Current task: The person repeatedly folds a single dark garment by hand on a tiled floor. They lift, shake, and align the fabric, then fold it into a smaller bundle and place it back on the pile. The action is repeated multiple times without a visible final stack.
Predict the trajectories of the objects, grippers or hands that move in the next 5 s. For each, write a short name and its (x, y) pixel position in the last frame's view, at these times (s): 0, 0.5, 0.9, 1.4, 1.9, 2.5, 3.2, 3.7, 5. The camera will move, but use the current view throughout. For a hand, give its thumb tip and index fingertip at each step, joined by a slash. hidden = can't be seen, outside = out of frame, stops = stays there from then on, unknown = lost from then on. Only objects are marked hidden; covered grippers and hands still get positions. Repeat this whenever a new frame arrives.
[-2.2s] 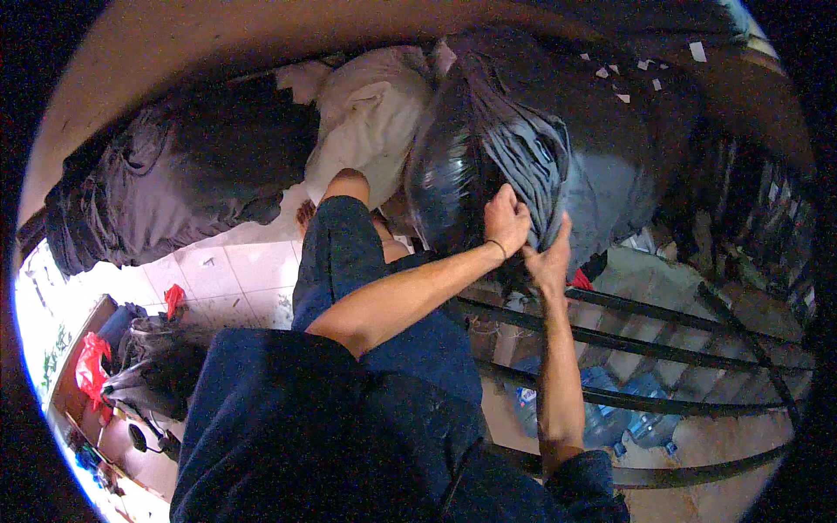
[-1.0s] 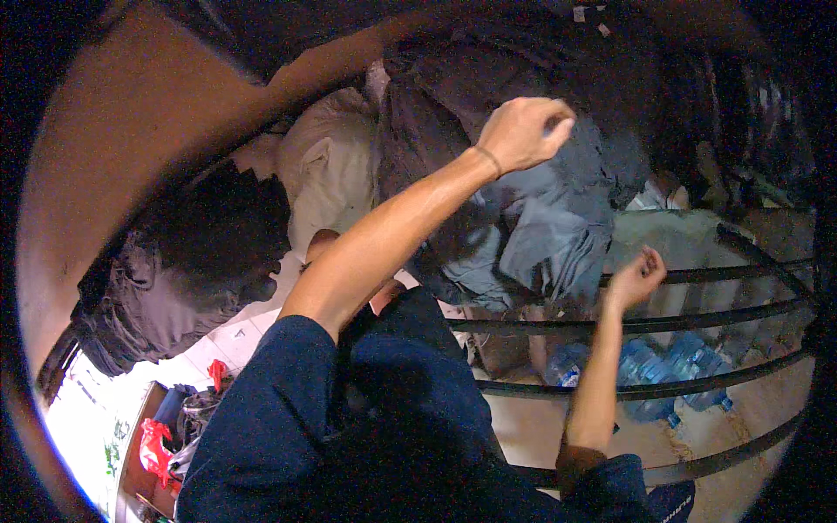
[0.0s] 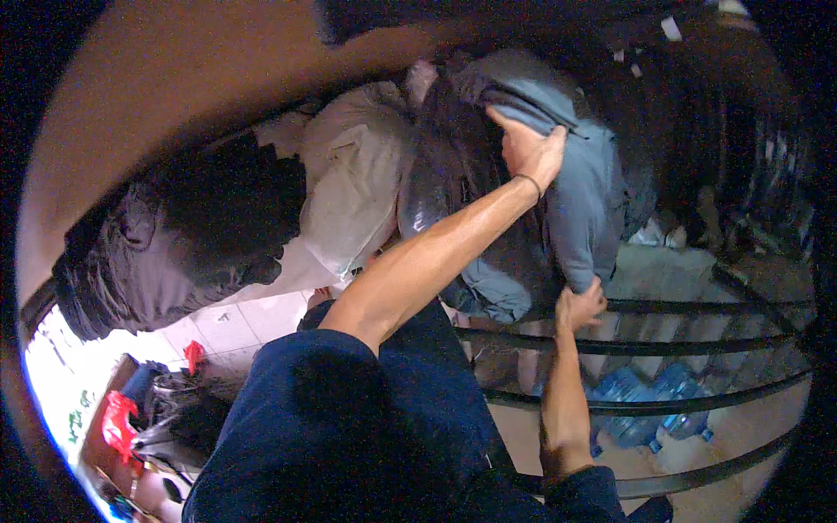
dark gray shirt bundle: (569, 170) (351, 333) (299, 354) (109, 208) (182, 235) stops
dark gray shirt: (490, 255) (490, 255) (490, 255) (490, 255) (490, 255) (490, 255) (488, 197) (480, 201) (466, 183)
left hand: (554, 128)/(475, 108) (218, 320)/(225, 295) (184, 371)/(177, 361) (76, 351)/(74, 350) (277, 363)/(267, 361) (419, 235)/(414, 230) (439, 228)/(432, 230) (440, 223)/(423, 215) (458, 225)/(443, 224)
right hand: (569, 292)/(598, 277) (505, 463)/(508, 444) (398, 490)/(370, 484) (156, 368)/(108, 367) (445, 337)/(450, 326) (486, 238)/(494, 236) (495, 247)/(499, 243) (516, 236)/(523, 233) (486, 256)/(496, 237)

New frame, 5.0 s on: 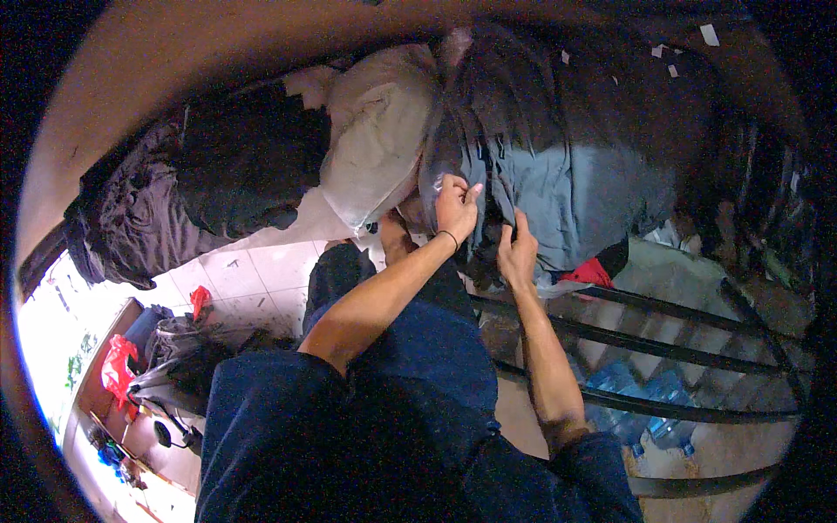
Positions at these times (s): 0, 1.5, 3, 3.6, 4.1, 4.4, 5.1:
dark gray shirt: (490, 150) (509, 170) (212, 179) stops
left hand: (478, 190)/(463, 188) (387, 106)/(378, 95) (162, 211)/(161, 204) (352, 183)/(353, 173) (557, 113)/(547, 109) (588, 106)/(570, 104) (610, 114)/(586, 100)
right hand: (502, 224)/(514, 207) (636, 321)/(638, 289) (55, 238)/(52, 225) (570, 157)/(576, 153) (602, 183)/(624, 158) (601, 173)/(627, 152) (627, 198)/(638, 181)

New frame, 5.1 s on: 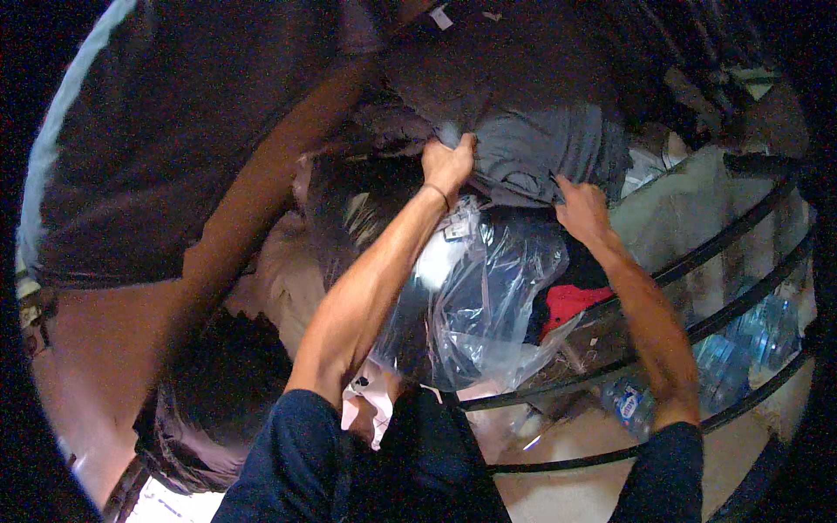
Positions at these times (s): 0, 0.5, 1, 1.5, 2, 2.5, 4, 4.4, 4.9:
dark gray shirt: (517, 137) (432, 269) (420, 268) (417, 263) (425, 249) (410, 254) (267, 456) (226, 398) (226, 398)
dark gray shirt: hidden hidden hidden hidden hidden hidden hidden (366, 381) (426, 264)
left hand: (468, 140)/(442, 145) (321, 321)/(312, 322) (411, 344)/(408, 347) (420, 339)/(422, 341) (418, 346)/(407, 346) (384, 300)/(385, 296) outside (236, 470)/(230, 467) (331, 383)/(318, 365)
right hand: (557, 207)/(556, 177) (417, 358)/(416, 328) (425, 340)/(428, 332) (444, 321)/(449, 309) (472, 287)/(470, 273) (456, 345)/(450, 330) (194, 450)/(189, 438) (305, 405)/(302, 396) (484, 299)/(468, 283)

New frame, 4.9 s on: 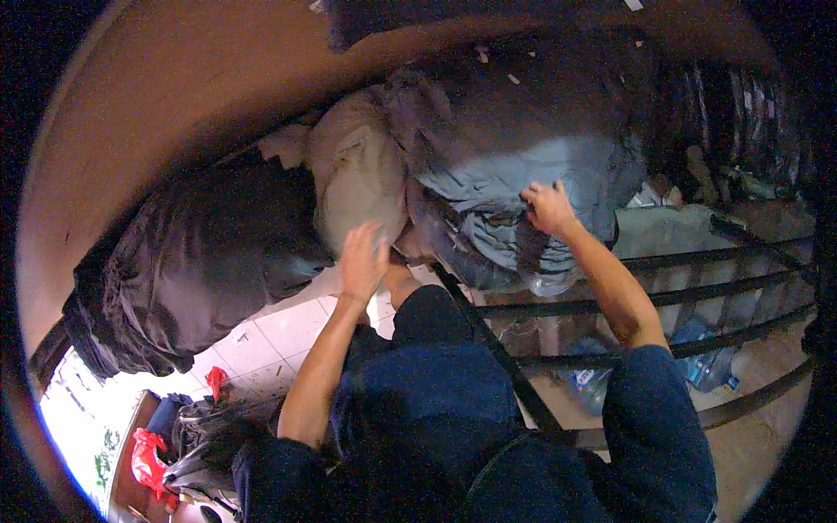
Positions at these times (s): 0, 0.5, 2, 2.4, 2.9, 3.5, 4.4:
dark gray shirt: (523, 163) (522, 191) (542, 170) (544, 186) (538, 170) (585, 152) (273, 323)
left hand: (386, 244)/(378, 221) (438, 212)/(448, 201) (471, 162)/(482, 151) (466, 151)/(469, 147) (470, 193)/(466, 167) (416, 122)/(448, 73) (163, 427)/(143, 422)
right hand: (535, 215)/(528, 198) (509, 269)/(517, 254) (569, 243)/(567, 232) (505, 253)/(513, 240) (562, 226)/(563, 228) (739, 271)/(746, 245) (232, 298)/(218, 267)

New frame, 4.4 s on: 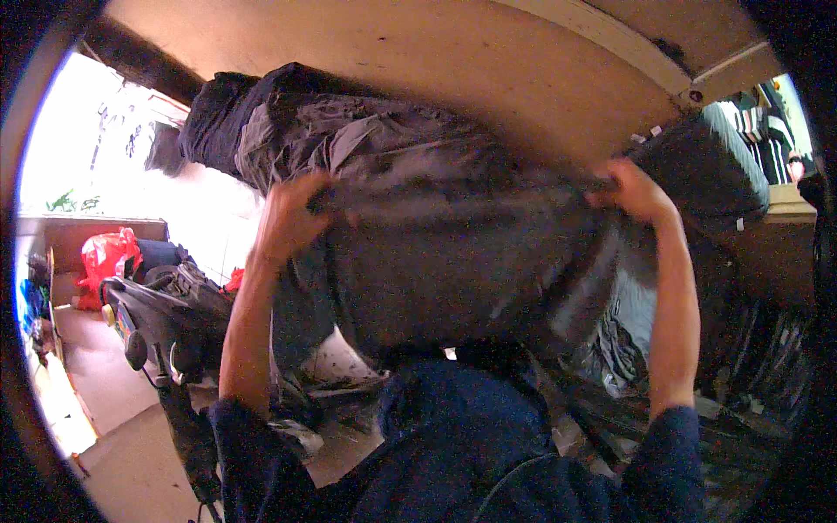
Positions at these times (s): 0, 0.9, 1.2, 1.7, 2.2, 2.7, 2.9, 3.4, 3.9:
dark gray shirt: (458, 261) (381, 184) stops
dark gray shirt: hidden (640, 301) (656, 298) (648, 303) (686, 276) (586, 266) (501, 312) (415, 209) (421, 197)
left hand: (333, 210)/(326, 181) (530, 266)/(532, 258) (600, 325)/(601, 317) (614, 332)/(623, 322) (646, 249)/(662, 235) (493, 301)/(512, 274) (383, 347)/(381, 312) (357, 161)/(344, 124) (359, 186)/(365, 172)
right hand: (592, 201)/(592, 186) (618, 324)/(624, 324) (647, 323)/(649, 319) (631, 339)/(634, 327) (708, 342)/(717, 319) (682, 339)/(685, 330) (670, 343)/(679, 336) (483, 149)/(490, 133) (484, 196)/(494, 154)

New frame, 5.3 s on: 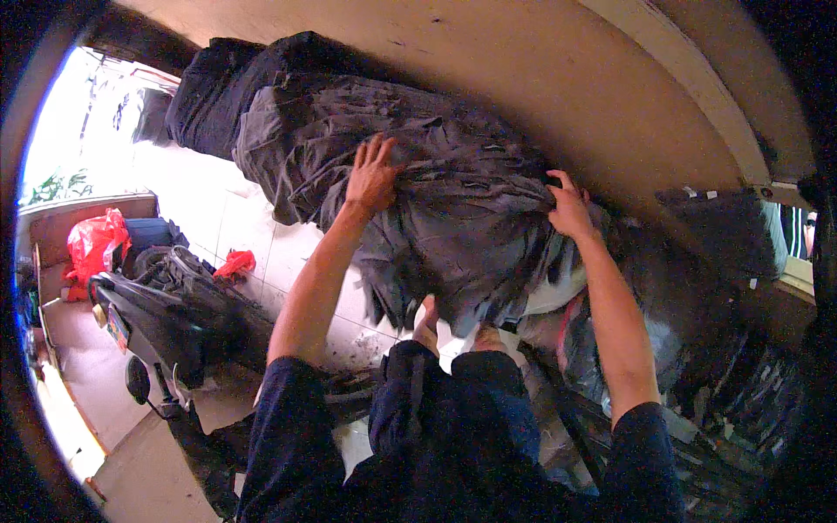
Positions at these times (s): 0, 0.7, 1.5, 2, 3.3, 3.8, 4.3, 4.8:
dark gray shirt: (464, 235) (461, 226) (477, 300) (464, 340) (401, 265) (413, 194) (405, 170) (459, 224)
left hand: (389, 188)/(400, 165) (385, 178)/(394, 160) (398, 357)/(408, 342) (391, 356)/(398, 327) (291, 358)/(280, 348) (289, 106)/(280, 75) (334, 228)/(341, 225) (257, 222)/(267, 192)
right hand: (556, 216)/(547, 190) (549, 209)/(536, 184) (561, 291)/(553, 271) (539, 388)/(540, 360) (498, 389)/(484, 369) (555, 108)/(567, 83) (512, 214)/(542, 231) (608, 262)/(606, 250)

